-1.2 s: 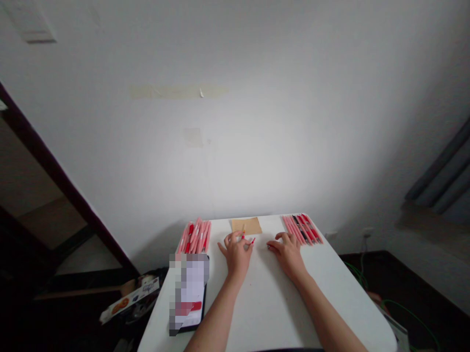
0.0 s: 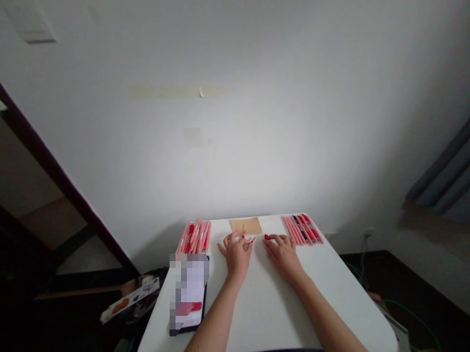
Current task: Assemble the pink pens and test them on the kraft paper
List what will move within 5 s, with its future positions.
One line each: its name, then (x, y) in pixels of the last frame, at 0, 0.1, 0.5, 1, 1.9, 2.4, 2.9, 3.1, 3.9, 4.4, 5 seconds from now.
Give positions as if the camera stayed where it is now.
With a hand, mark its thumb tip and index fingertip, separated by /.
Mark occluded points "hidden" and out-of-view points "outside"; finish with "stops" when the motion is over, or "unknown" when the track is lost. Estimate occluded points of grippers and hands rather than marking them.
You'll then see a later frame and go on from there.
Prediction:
small red pen plunger: (252, 241) (252, 241) (252, 241) (257, 243) (260, 247) (256, 241) (252, 242) stops
left hand: (249, 245)/(249, 245) (249, 245)/(249, 245) (250, 245)/(250, 245) (255, 247)/(256, 245) (258, 248)/(259, 246) (253, 245)/(253, 245) (251, 247)/(251, 248) (252, 248)/(252, 248) (251, 248)/(250, 246) (258, 249)/(259, 245) (260, 250)/(262, 246)
right hand: (269, 246)/(263, 241) (269, 246)/(262, 240) (268, 246)/(261, 239) (269, 245)/(265, 237) (268, 246)/(265, 244) (274, 241)/(272, 241) (274, 241)/(272, 241) (274, 241)/(271, 241) (274, 241)/(271, 242) (268, 245)/(266, 244) (266, 247)/(264, 246)

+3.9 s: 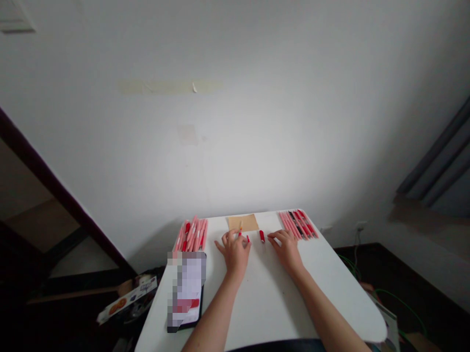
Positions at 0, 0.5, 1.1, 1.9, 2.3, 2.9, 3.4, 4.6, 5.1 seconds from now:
clear pen barrel: (241, 227) (241, 227) (241, 227) (241, 227) (241, 227) (241, 227) (241, 227) (250, 228) (261, 238)
red rubber pen grip: (239, 235) (239, 235) hidden hidden hidden hidden hidden (245, 234) (254, 240)
left hand: (248, 245)/(247, 243) (255, 245)/(255, 241) (256, 246)/(258, 242) (251, 241)/(251, 241) (251, 241)/(251, 242) (252, 243)/(252, 243) (254, 242)/(252, 241) (243, 238)/(243, 237) (251, 243)/(252, 239)
right hand: (270, 237)/(268, 237) (265, 241)/(263, 240) (263, 243)/(261, 242) (268, 239)/(264, 238) (268, 239)/(265, 238) (268, 238)/(265, 239) (269, 238)/(266, 238) (269, 241)/(260, 235) (269, 238)/(265, 233)

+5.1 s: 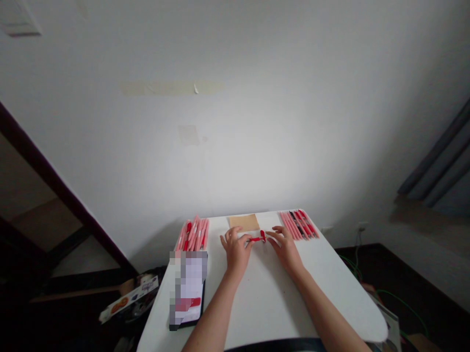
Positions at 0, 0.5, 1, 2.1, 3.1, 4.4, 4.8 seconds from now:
clear pen barrel: (261, 238) (245, 237) (240, 236) (238, 236) (233, 235) stops
red rubber pen grip: (255, 240) (251, 237) (246, 235) (244, 233) (236, 231) stops
red ink refill: hidden (263, 236) (267, 234) (266, 233) (253, 245) (245, 245) (245, 245)
left hand: (252, 243)/(252, 239) (247, 241)/(248, 237) (243, 239)/(244, 235) (241, 237)/(241, 234) (234, 235)/(234, 234) stops
right hand: (269, 237)/(266, 233) (271, 235)/(268, 236) (274, 234)/(270, 234) (274, 233)/(271, 233) (262, 238)/(258, 239) (246, 233)/(243, 236) (250, 229)/(243, 229)

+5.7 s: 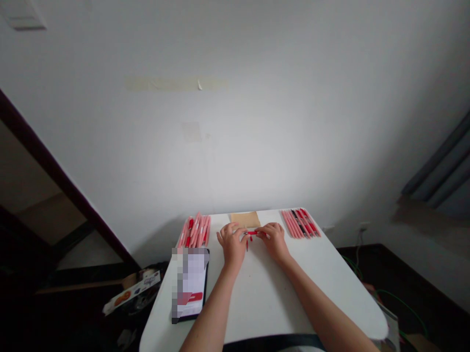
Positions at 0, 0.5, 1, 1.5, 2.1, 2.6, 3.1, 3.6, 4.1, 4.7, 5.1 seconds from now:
clear pen barrel: (248, 234) (249, 232) (249, 233) (243, 230) (241, 230) (240, 230) (240, 230) (243, 230) (250, 234) (260, 232) (263, 229)

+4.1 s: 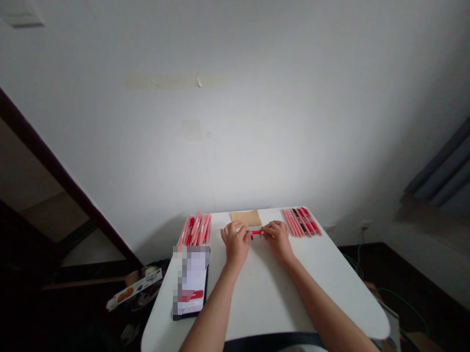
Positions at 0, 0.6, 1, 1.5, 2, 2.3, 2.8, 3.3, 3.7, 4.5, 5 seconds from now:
clear pen barrel: (251, 233) (261, 231) (264, 227) stops
left hand: (249, 233)/(250, 232) (248, 231)/(250, 232) (250, 234)/(251, 230) (249, 233)/(250, 228) (248, 232)/(249, 232) (250, 234)/(251, 229) (248, 232)/(249, 233) (245, 231)/(245, 231) (233, 234)/(236, 232) stops

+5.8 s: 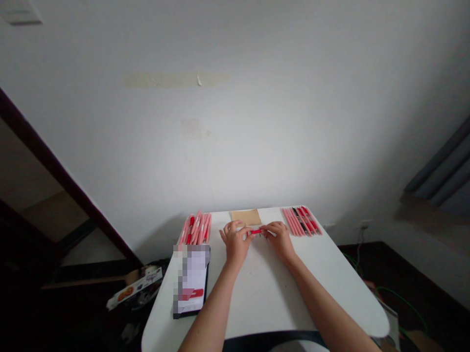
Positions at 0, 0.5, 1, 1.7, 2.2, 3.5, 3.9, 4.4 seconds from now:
clear pen barrel: (262, 230) (264, 228) (263, 227) (263, 227) (263, 227) (248, 227) (244, 230) (243, 230)
red rubber pen grip: (255, 232) (250, 229) (241, 230) stops
left hand: (252, 236)/(253, 230) (246, 232)/(246, 228) (241, 232)/(239, 232) (239, 234)/(237, 233) (240, 234)/(238, 232) (244, 231)/(244, 232) (242, 235)/(241, 235) (243, 237)/(241, 235)

